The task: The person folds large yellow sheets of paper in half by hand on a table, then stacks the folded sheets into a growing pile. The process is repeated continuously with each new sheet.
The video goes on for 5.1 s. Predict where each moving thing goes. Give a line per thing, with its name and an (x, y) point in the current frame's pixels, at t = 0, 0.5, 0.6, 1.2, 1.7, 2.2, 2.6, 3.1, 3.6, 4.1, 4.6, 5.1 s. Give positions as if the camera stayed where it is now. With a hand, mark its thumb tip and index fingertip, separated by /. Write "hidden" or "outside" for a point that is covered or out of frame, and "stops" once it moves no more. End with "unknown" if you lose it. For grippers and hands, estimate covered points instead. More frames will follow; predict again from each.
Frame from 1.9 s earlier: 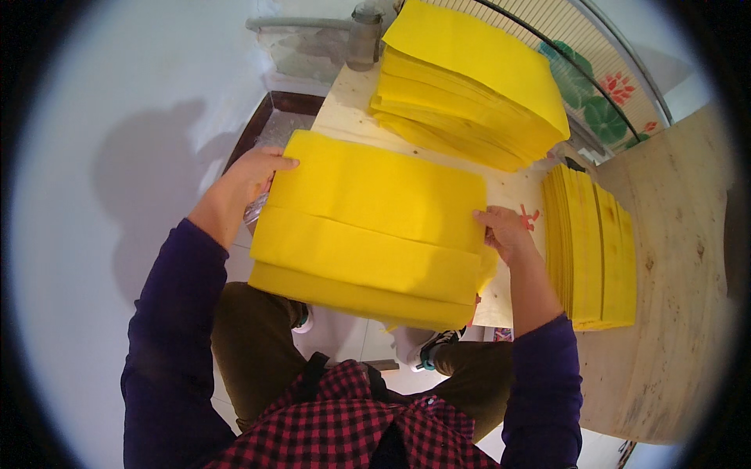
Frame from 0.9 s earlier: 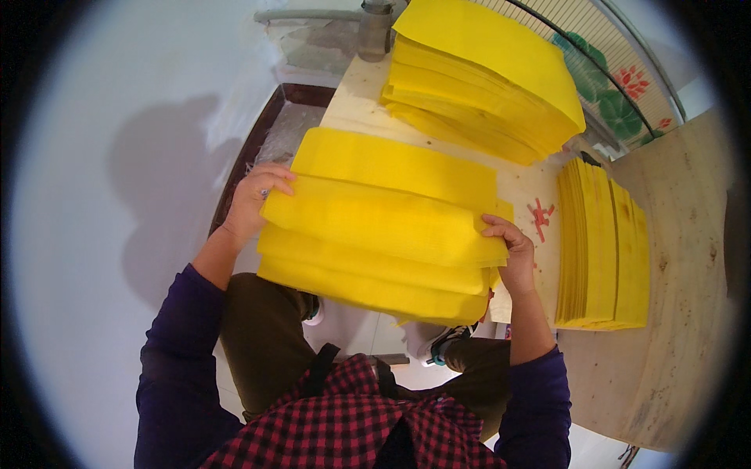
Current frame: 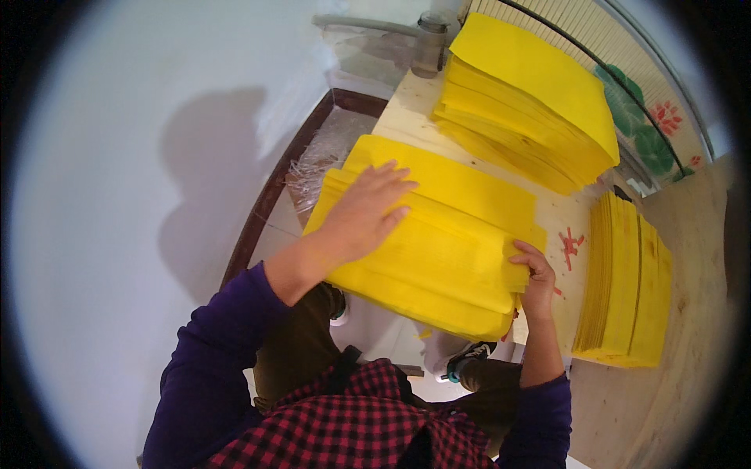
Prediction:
left hand: (398, 210)/(410, 185) (423, 237)/(434, 206) stops
right hand: (511, 267)/(512, 259) (516, 272)/(522, 250) (533, 272)/(539, 251) (544, 254)/(534, 238) (535, 258)/(532, 240) unknown

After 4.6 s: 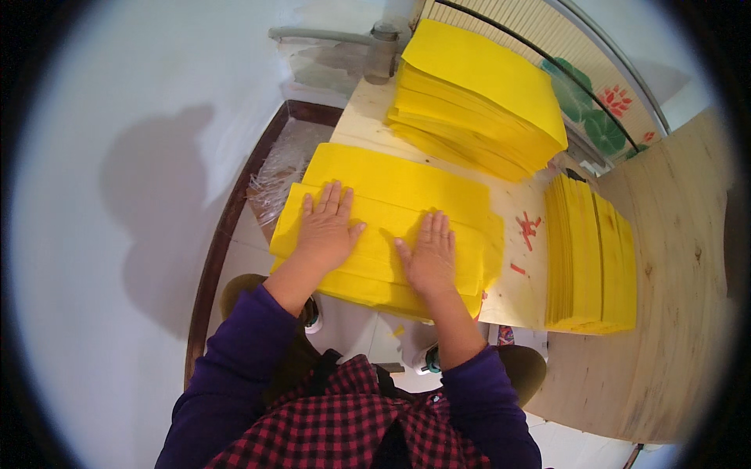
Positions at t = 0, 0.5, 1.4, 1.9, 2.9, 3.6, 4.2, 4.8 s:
bundle of yellow paper sheets: (381, 240) (379, 235) (379, 234) (376, 240) (394, 246) (470, 319) (580, 261) (568, 255)
left hand: (359, 225)/(346, 190) (430, 236)/(418, 202) (392, 207)/(376, 175) (316, 197)/(299, 174) (349, 287)/(376, 286) (442, 273)/(457, 263) (586, 193)/(582, 195) (572, 182)/(569, 184)
right hand: (396, 240)/(433, 214) (423, 242)/(456, 222) (390, 225)/(413, 199) (425, 241)/(449, 218) (464, 231)/(471, 213) (512, 382)/(526, 363) (593, 325)/(594, 321) (596, 300)/(598, 294)

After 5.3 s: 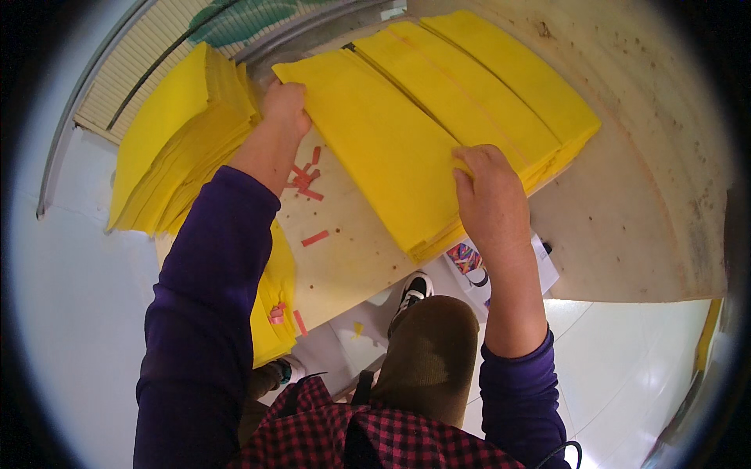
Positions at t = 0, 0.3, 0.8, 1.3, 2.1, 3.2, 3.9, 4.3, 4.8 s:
bundle of yellow paper sheets: (378, 147) (382, 148) (384, 145) (384, 145) (384, 145) (386, 140) (388, 137) (376, 128) (376, 128)
left hand: (303, 81)/(303, 67) (301, 84)/(289, 73) (290, 120)/(306, 124) (305, 115)/(330, 110) (273, 120)/(291, 127) (303, 100)/(308, 104) (307, 95)/(312, 97) (287, 100)/(297, 102) (220, 136)/(246, 132)
right hand: (463, 174)/(462, 157) (461, 175)/(461, 156) (453, 239)/(470, 209) (375, 309)/(377, 297) (373, 308)/(373, 302) (380, 302)/(379, 296) (379, 301)/(379, 296) (379, 301)/(379, 296) (386, 287)/(386, 285)

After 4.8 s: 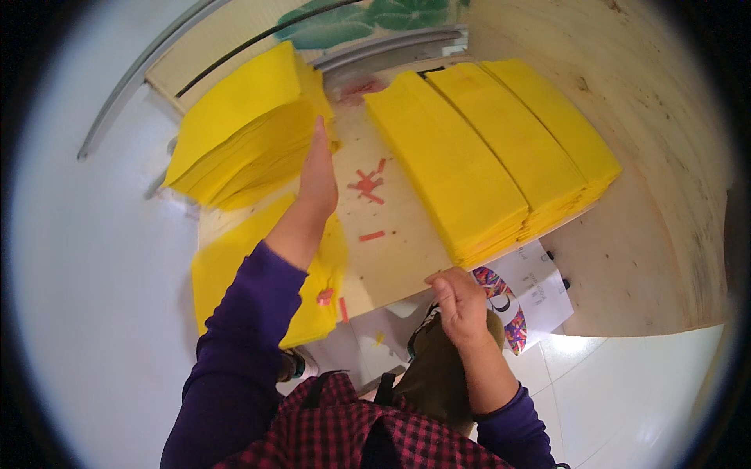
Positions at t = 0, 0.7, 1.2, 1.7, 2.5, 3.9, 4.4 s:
left hand: (308, 127)/(326, 131) (193, 346)/(201, 331) (205, 331)/(205, 328) (214, 289)/(213, 280) (209, 314)/(209, 311) (208, 287)/(211, 278) (208, 288)/(211, 282)
right hand: (434, 282)/(433, 282) (359, 285)/(358, 279) (299, 288)/(298, 282) (295, 245)/(296, 238) (305, 283)/(301, 274) (303, 255)/(302, 239) (310, 251)/(308, 237)

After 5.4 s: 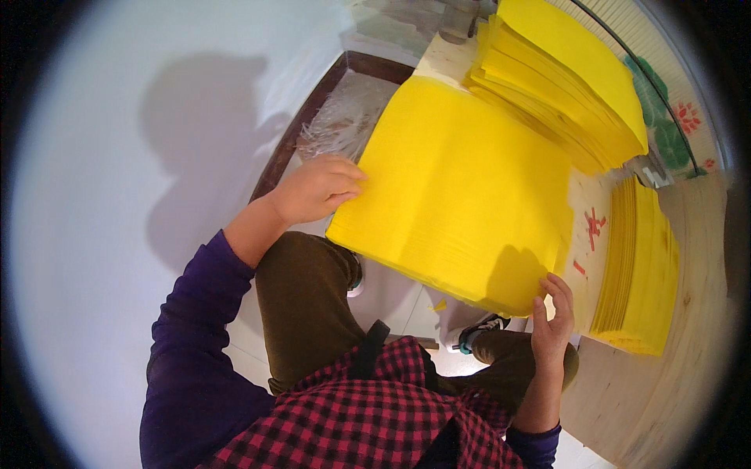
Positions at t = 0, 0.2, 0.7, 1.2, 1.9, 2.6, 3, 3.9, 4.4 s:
bundle of yellow paper sheets: (455, 193) (455, 193) (455, 193) (455, 193) (455, 193) (459, 178) (456, 176) (451, 172) (449, 177)
small red paper strip: hidden hidden hidden hidden (538, 282) hidden hidden (549, 271) hidden
left hand: (352, 195)/(358, 188) (352, 194)/(356, 188) (344, 198)/(351, 192) (365, 197)/(381, 187) (513, 268)/(519, 254) (492, 300)/(522, 248) (503, 282)/(522, 248) (507, 254)/(507, 238) (506, 258)/(511, 241)
right hand: (539, 299)/(544, 284) (538, 303)/(543, 287) (534, 307)/(541, 291) (547, 312)/(549, 301) (537, 285)/(529, 278) (538, 280)/(530, 269) (526, 272)/(522, 266) (543, 280)/(546, 280) (552, 265)/(561, 248)

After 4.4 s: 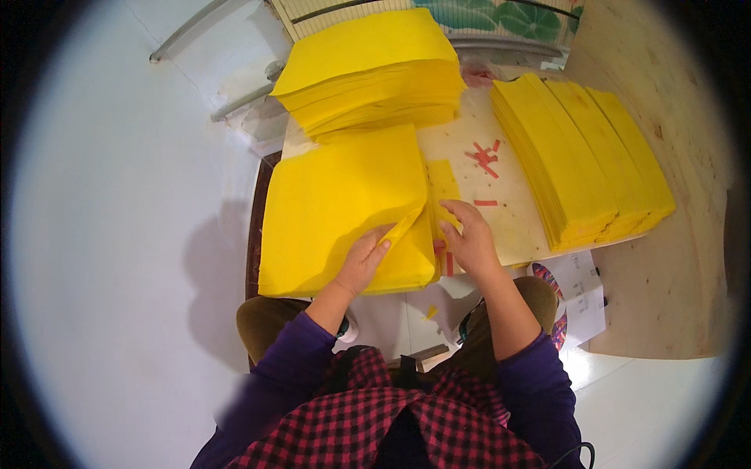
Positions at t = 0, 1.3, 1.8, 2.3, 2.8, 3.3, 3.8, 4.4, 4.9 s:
bundle of yellow paper sheets: (344, 211) (348, 216) (346, 219) (344, 214) (348, 205) (348, 207) (348, 210) (356, 207) (359, 210)
left hand: (388, 243)/(395, 228) (406, 272)/(406, 228) (405, 265)/(408, 231) (399, 260)/(399, 232) (273, 273)/(264, 250) (264, 253)/(267, 245) (261, 252)/(267, 245) (271, 240)/(275, 239) (277, 244)/(268, 233)
right hand: (444, 221)/(446, 202) (421, 200)/(425, 180) (433, 217)/(429, 185) (426, 236)/(417, 227) (426, 220)/(424, 214) (432, 209)/(431, 202) (435, 209)/(433, 209) (435, 208)/(441, 213) (435, 213)/(441, 198)

